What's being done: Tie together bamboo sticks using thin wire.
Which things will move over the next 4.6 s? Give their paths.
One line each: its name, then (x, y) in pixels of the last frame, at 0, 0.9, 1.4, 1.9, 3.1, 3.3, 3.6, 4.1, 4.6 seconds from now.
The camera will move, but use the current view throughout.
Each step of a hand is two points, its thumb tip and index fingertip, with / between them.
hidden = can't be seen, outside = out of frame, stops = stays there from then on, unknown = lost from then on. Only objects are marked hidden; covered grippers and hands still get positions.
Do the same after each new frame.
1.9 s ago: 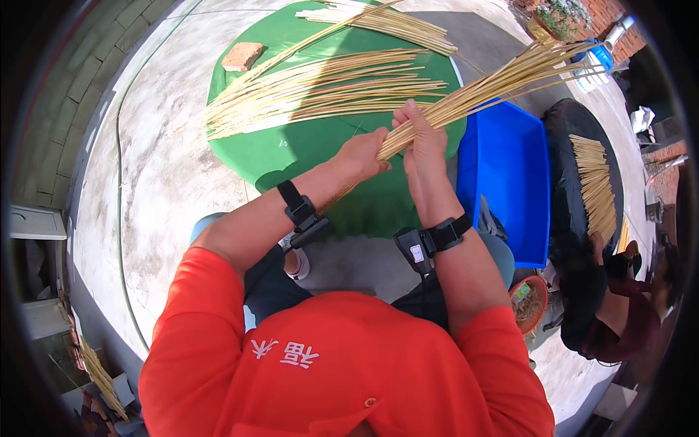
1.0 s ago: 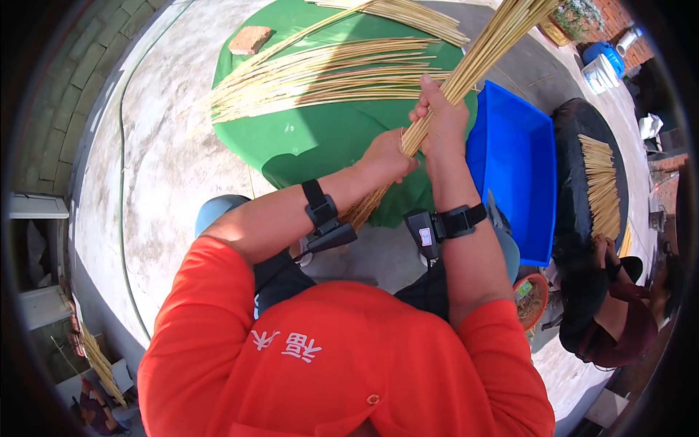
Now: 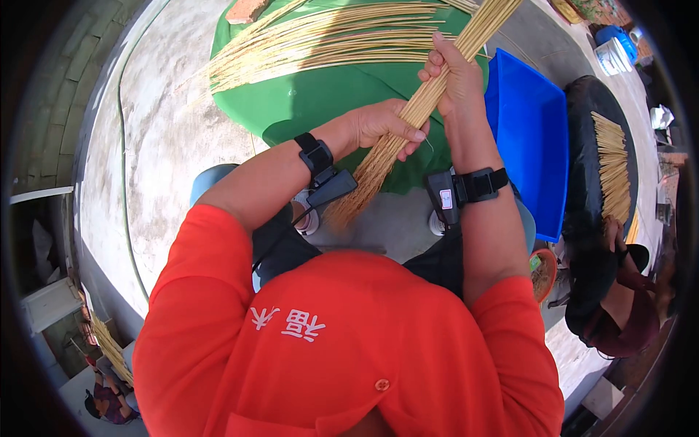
bundle of bamboo sticks: (424, 101) (443, 85) (437, 57) (414, 50) (395, 65) (399, 74) (403, 84) (395, 88) (372, 91)
thin wire: hidden hidden (410, 101) (410, 101) (377, 121) (390, 107) (402, 83) (391, 79) (383, 73)
left hand: (425, 136)/(423, 133) (433, 132)/(435, 119) (401, 102)/(394, 90) (381, 93)/(375, 80) (346, 101)/(346, 85) (350, 105)/(352, 88) (354, 109)/(354, 93) (354, 90)/(347, 68) (377, 66)/(376, 40)
right hand: (436, 33)/(439, 43) (443, 46)/(450, 56) (444, 50)/(439, 44) (402, 103)/(406, 68) (416, 118)/(419, 112) (432, 125)/(435, 117) (420, 128)/(419, 123) (402, 132)/(402, 127) (403, 123)/(404, 118)

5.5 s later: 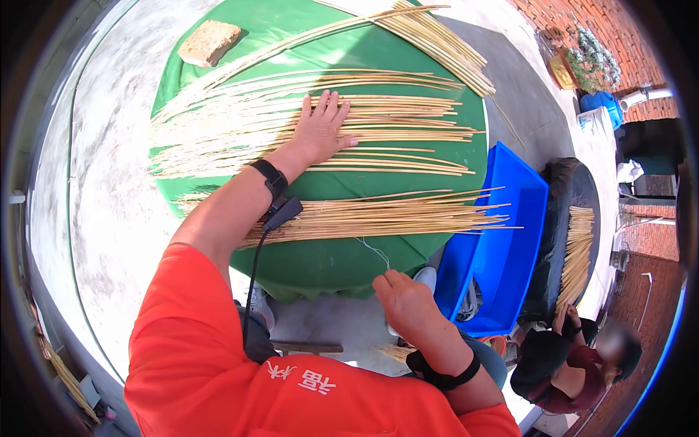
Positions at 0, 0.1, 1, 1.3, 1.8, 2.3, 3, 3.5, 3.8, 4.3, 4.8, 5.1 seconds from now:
bundle of bamboo sticks: (352, 217) (352, 217) (352, 217) (352, 217) (352, 217) (352, 217) (352, 217) (352, 217) (360, 275) (366, 222) (365, 203) (364, 216)
thin wire: (379, 252) (376, 255) (376, 255) (374, 256) (386, 254) (375, 288) (386, 290) (443, 308) (465, 369) (495, 354) (512, 350) (525, 353)
single bamboo stick: hidden hidden hidden hidden (341, 74) (333, 101) (330, 228) (314, 208) (324, 225) (322, 274) (313, 224) (305, 228)
left hand: (354, 136)/(346, 99) (356, 137)/(349, 99) (331, 93)/(334, 86) (328, 86)/(329, 85) (330, 83)/(333, 79) (364, 121)/(376, 116) (312, 236)/(320, 231) (309, 226)/(303, 211) (333, 267)/(313, 225) (309, 266)/(306, 240) (291, 236)/(294, 217) (279, 233)/(281, 222)
right hand: (387, 294)/(387, 290) (388, 292)/(386, 288) (390, 292)/(388, 286) (392, 289)/(389, 285) (395, 294)/(396, 290) (401, 310)/(401, 309) (393, 282)/(397, 282) (461, 294)/(457, 298) (519, 347)/(511, 348) (551, 330)/(546, 330) (561, 332)/(557, 329) (571, 333)/(568, 332)

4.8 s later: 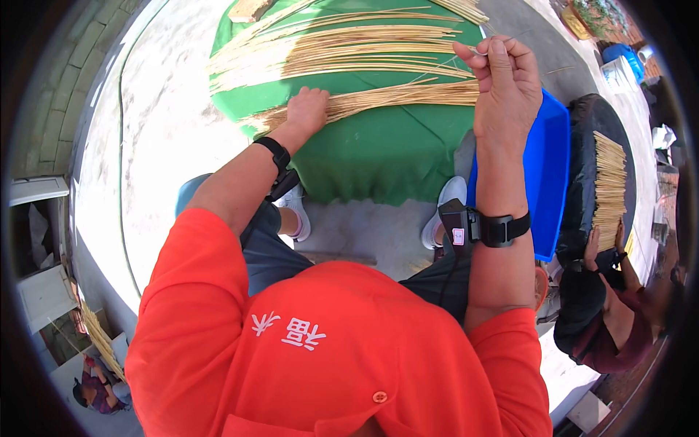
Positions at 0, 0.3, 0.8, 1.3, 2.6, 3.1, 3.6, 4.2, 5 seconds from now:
bundle of bamboo sticks: (382, 98) (382, 107) (378, 106) (378, 98) (376, 121) stops
thin wire: (459, 59) (473, 59) (436, 65) (424, 65) (429, 74) (423, 55) (433, 67) (409, 90) (458, 67)
single bamboo stick: (336, 101) (330, 102) (344, 84) (335, 101) (318, 90) (347, 84) (346, 57) (389, 56) (425, 76)
left hand: (319, 111)/(321, 96) (309, 104)/(311, 101) (338, 93)/(335, 96) (326, 114)/(331, 109) (314, 102)/(308, 102) (346, 96)/(341, 86) (345, 68)/(336, 56) (377, 62)/(390, 61) (360, 37)/(369, 40)
right hand: (497, 41)/(494, 41) (509, 39)/(506, 41) (455, 36)/(453, 36) (436, 44)/(434, 45) (432, 43)/(430, 44) (424, 57)/(425, 59) (435, 51)/(433, 53) (414, 76)/(413, 75) (454, 66)/(449, 70)

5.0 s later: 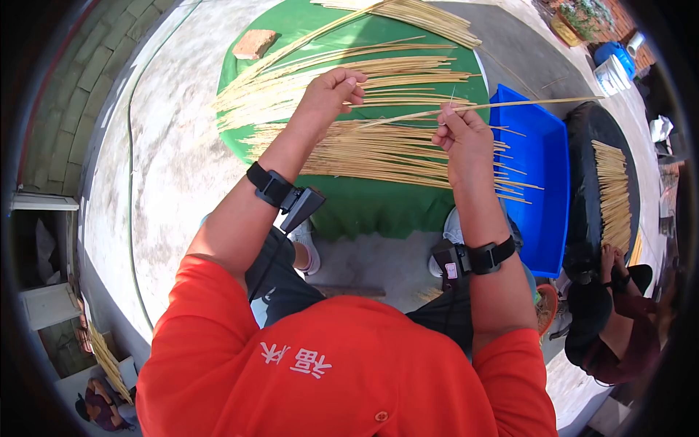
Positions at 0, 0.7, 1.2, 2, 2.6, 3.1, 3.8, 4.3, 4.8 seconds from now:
thin wire: (451, 104) (422, 113) (395, 124) (381, 123) stops
single bamboo stick: (421, 115) (383, 101) (382, 105) (374, 106) (376, 110) (376, 111) (379, 112) stops
left hand: (359, 79)/(367, 81) (371, 106)/(368, 100) (374, 107)/(373, 100) (362, 109)/(364, 110) (365, 111)/(369, 115) (369, 116)/(369, 117) stops
right hand: (447, 103)/(443, 107) (422, 115)/(418, 116) (395, 130)/(394, 135) (382, 131)/(381, 134) stops

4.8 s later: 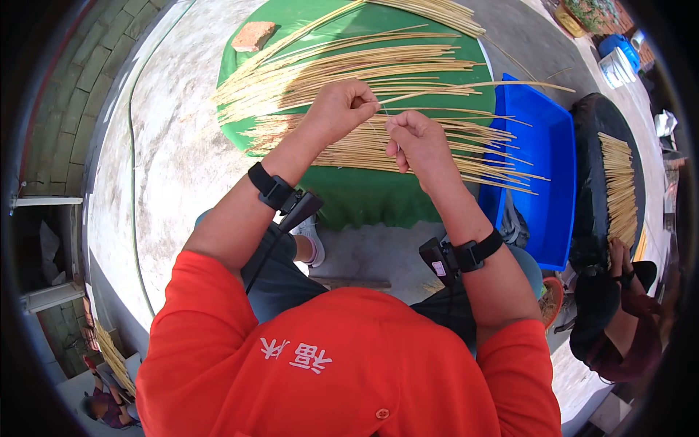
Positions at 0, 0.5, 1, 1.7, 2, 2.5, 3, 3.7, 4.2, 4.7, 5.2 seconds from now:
thin wire: (385, 115) (385, 115) (389, 118) (391, 117) (394, 117) (396, 110) (399, 86) (426, 81) (422, 83) (429, 86) (436, 98)
single bamboo stick: (386, 102) (384, 103) (389, 106) (393, 114) (394, 113) (395, 112) (377, 114) (363, 109) (362, 111) (364, 110) hidden
left hand: (377, 104)/(369, 105) (378, 104)/(368, 105) (380, 105)/(374, 105) (385, 118)/(379, 117) (386, 117)/(382, 116) (389, 111)/(387, 108) (375, 103)/(374, 102) (352, 106)/(352, 106) (354, 106)/(355, 107) (354, 118)/(355, 107) (350, 132)/(352, 128)

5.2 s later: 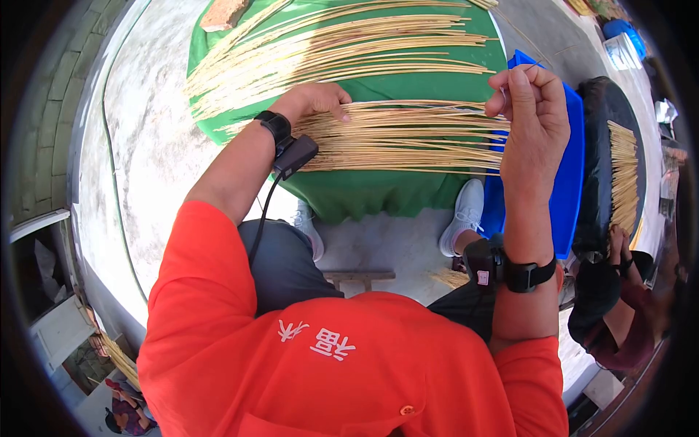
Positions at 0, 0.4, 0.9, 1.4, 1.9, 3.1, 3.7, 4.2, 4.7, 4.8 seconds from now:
thin wire: (481, 110) (481, 108) (472, 105) (452, 105) (447, 105) (454, 94) (383, 138) (396, 130) (394, 112) (393, 96)
left hand: (349, 121)/(350, 115) (345, 113)/(350, 98) (334, 101)/(341, 82) (331, 85)/(335, 73) (353, 142)/(356, 102) (299, 39)/(298, 30) (366, 84)/(363, 101) (347, 107)/(351, 111) (342, 104)/(338, 102) (335, 101)/(332, 101)
right hand: (520, 72)/(516, 74) (521, 73)/(518, 74) (514, 70)/(511, 70) (495, 69)/(492, 70) (486, 69)/(480, 70) (483, 65)/(482, 62) (414, 154)/(411, 147) (418, 154)/(415, 148) (406, 113)/(406, 112) (403, 98)/(403, 96)

